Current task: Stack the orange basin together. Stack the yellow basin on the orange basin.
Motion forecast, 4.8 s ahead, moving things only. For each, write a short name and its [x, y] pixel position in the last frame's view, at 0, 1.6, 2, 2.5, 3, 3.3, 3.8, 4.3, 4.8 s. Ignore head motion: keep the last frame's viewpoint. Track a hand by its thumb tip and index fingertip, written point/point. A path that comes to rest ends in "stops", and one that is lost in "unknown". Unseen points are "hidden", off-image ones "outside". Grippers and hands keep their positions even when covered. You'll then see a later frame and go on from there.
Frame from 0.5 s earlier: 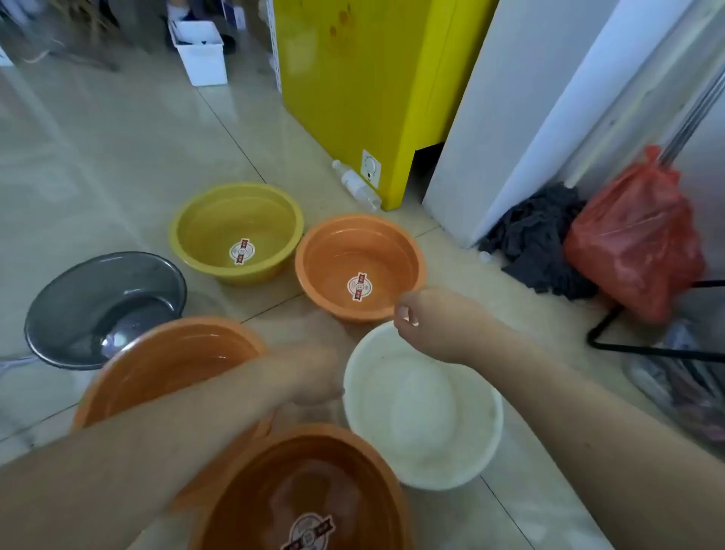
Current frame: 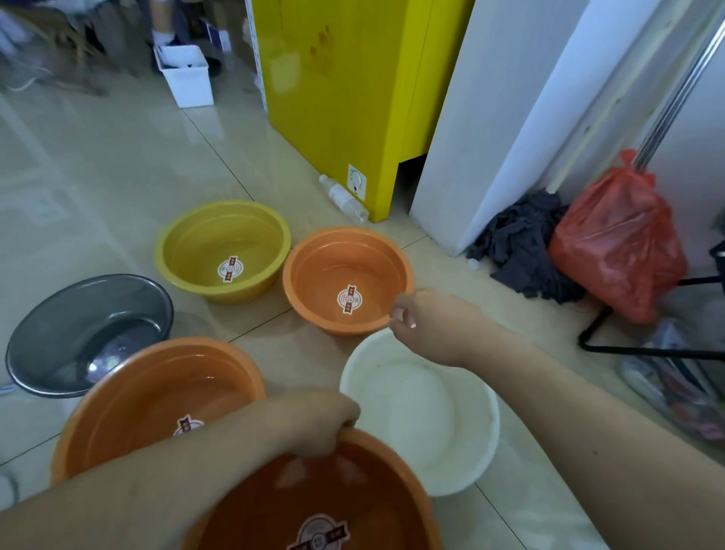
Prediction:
orange plastic basin: [314, 516] [477, 390] [477, 390] hidden hidden hidden hidden hidden hidden
orange plastic basin: [161, 414] [342, 393] [435, 367] [420, 387] [420, 387] [420, 387] hidden hidden hidden
orange plastic basin: [349, 280] [349, 280] [349, 280] [349, 280] [337, 214] [406, 262] [424, 376] [357, 366] [357, 366]
left hand: [328, 441]/[342, 431] [315, 291]/[316, 282] [370, 319]/[367, 315] [322, 284]/[284, 302] [309, 265]/[306, 261] [337, 281]/[337, 284] [364, 351]/[355, 336] [304, 349]/[295, 351] [202, 298]/[211, 281]
right hand: [394, 318]/[398, 325] [414, 264]/[413, 274] [427, 279]/[420, 277] [389, 302]/[389, 303] [391, 288]/[389, 289] [413, 256]/[407, 258] [404, 298]/[395, 295] [335, 302]/[334, 301] [299, 306]/[300, 306]

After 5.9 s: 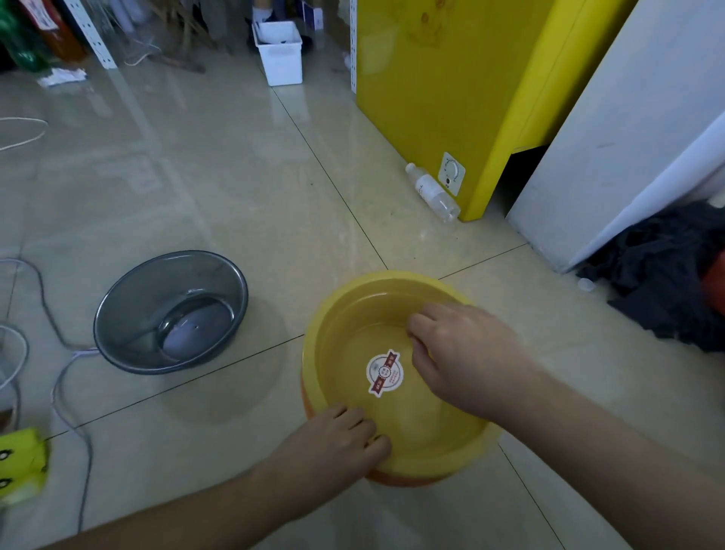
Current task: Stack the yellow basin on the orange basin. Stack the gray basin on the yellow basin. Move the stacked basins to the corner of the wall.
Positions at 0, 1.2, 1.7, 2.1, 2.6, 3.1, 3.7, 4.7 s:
yellow plastic basin: [399, 374] [397, 393] [397, 393] [397, 393] [397, 393] [390, 357] [507, 221] [529, 233]
gray translucent basin: [171, 312] [306, 279] [399, 369] [399, 377] [397, 382] [386, 350] [502, 219] [526, 233]
left hand: [354, 456]/[369, 452] [275, 379]/[291, 367] [392, 457]/[387, 424] [353, 419]/[341, 411] [342, 358]/[280, 335] [317, 363]/[311, 370] [433, 209]/[404, 206] [478, 212]/[464, 208]
right hand: [416, 343]/[422, 348] [364, 319]/[375, 324] [411, 355]/[412, 358] [409, 340]/[415, 347] [446, 344]/[475, 284] [442, 327]/[446, 314] [558, 224]/[567, 223] [568, 253]/[576, 254]

